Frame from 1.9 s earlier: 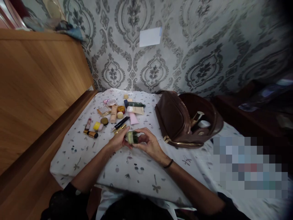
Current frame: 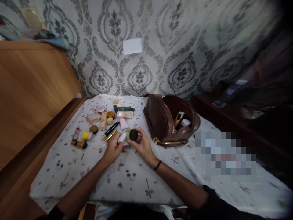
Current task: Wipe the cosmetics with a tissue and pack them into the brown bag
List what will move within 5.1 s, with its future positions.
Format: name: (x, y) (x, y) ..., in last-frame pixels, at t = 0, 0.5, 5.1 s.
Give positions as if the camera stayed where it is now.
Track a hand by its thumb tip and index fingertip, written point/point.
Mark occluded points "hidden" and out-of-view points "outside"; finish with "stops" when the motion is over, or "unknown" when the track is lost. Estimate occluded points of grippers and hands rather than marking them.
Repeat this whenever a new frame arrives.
small green jar with dark lid: (132, 134) (186, 107) hidden
white tissue: (122, 139) (152, 133) hidden
left hand: (127, 140)/(124, 139) (149, 136)/(158, 129) (162, 133)/(178, 122)
right hand: (127, 139)/(132, 131) (180, 115)/(189, 101) unknown

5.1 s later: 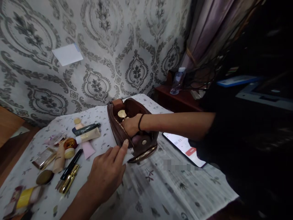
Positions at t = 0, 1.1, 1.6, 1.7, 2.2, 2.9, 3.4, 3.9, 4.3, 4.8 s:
white tissue: hidden hidden hidden hidden (130, 154) (115, 189) (87, 186) (50, 187) (52, 184) (77, 186)
shiny gold cosmetic tube: (69, 178) (69, 178) (69, 178) (69, 178) (69, 178) (69, 178) (69, 178) (69, 178) (70, 181) (84, 179)

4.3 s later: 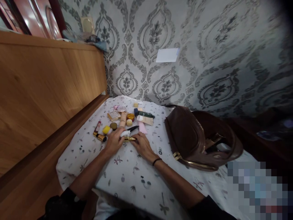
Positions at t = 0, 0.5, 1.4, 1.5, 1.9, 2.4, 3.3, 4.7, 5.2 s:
white tissue: (125, 133) (138, 145) (148, 137) (148, 137) (154, 142) (151, 144) (146, 143) (162, 148) (155, 146)
shiny gold cosmetic tube: (130, 139) (143, 145) (151, 143) (151, 143) (151, 150) (164, 142) (154, 143) (168, 150) (157, 148)
left hand: (122, 136)/(127, 132) (136, 148)/(141, 139) (150, 138)/(152, 132) (150, 139)/(152, 132) (152, 146)/(157, 139) (152, 147)/(156, 142) (154, 143)/(147, 143) (164, 147)/(163, 151) (159, 146)/(155, 146)
right hand: (132, 141)/(131, 138) (140, 146)/(140, 147) (149, 148)/(151, 150) (150, 148)/(150, 146) (154, 147)/(153, 143) (164, 143)/(161, 141) (163, 144)/(157, 139) (167, 151)/(169, 146) (159, 155)/(161, 139)

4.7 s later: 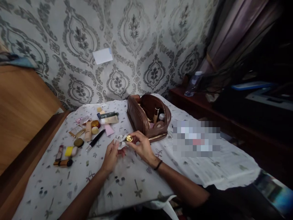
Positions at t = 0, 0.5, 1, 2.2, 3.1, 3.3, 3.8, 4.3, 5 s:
white tissue: (120, 141) (116, 142) (118, 142) (109, 142) (117, 147) (114, 145) (115, 145) (111, 144) (120, 148)
shiny gold cosmetic tube: (128, 139) (120, 143) (126, 145) (123, 144) (122, 150) (123, 148) (124, 144) (123, 144) (130, 143)
left hand: (119, 141)/(124, 144) (117, 141)/(118, 141) (123, 145)/(124, 144) (116, 141)/(117, 140) (122, 156)/(126, 143) (119, 149)/(122, 142) (120, 149)/(122, 140) (119, 144)/(120, 142) (124, 148)/(127, 141)
right hand: (126, 141)/(127, 136) (123, 148)/(119, 134) (129, 146)/(124, 131) (126, 144)/(126, 144) (124, 143)/(127, 146) (125, 142)/(126, 141) (123, 144)/(125, 146) (123, 145)/(124, 140) (125, 143)/(129, 146)

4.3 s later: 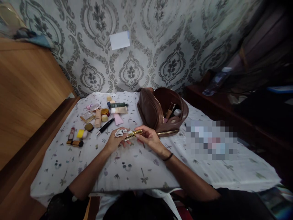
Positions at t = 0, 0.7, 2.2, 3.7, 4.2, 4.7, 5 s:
white tissue: (121, 133) (130, 138) (140, 138) (134, 140) (142, 136) (160, 115) (158, 115)
shiny gold cosmetic tube: (134, 134) (141, 134) hidden (139, 135) (153, 132) (207, 116) (190, 100)
left hand: (130, 134)/(130, 132) (135, 138)/(137, 132) (137, 140)/(143, 136) (133, 141)/(136, 134) (148, 137)/(147, 130) (162, 111)/(168, 107) (162, 110)/(163, 109)
right hand: (135, 135)/(135, 131) (137, 133)/(140, 137) (145, 130)/(143, 138) (139, 136)/(140, 137) (154, 137)/(153, 137) (207, 117)/(194, 115) (192, 106)/(192, 100)

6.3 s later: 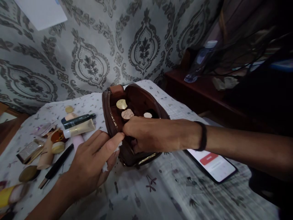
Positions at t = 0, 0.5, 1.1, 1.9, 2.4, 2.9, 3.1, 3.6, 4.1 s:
shiny gold cosmetic tube: hidden hidden hidden (127, 131) (126, 123) (126, 132) (127, 131) hidden hidden
right hand: (129, 151)/(139, 146) (135, 144)/(134, 147) (133, 145)/(132, 146) (129, 137)/(130, 136) (117, 122)/(120, 114) (119, 127)/(124, 137) (125, 136)/(126, 138) (132, 144)/(129, 146) (141, 161)/(130, 152)

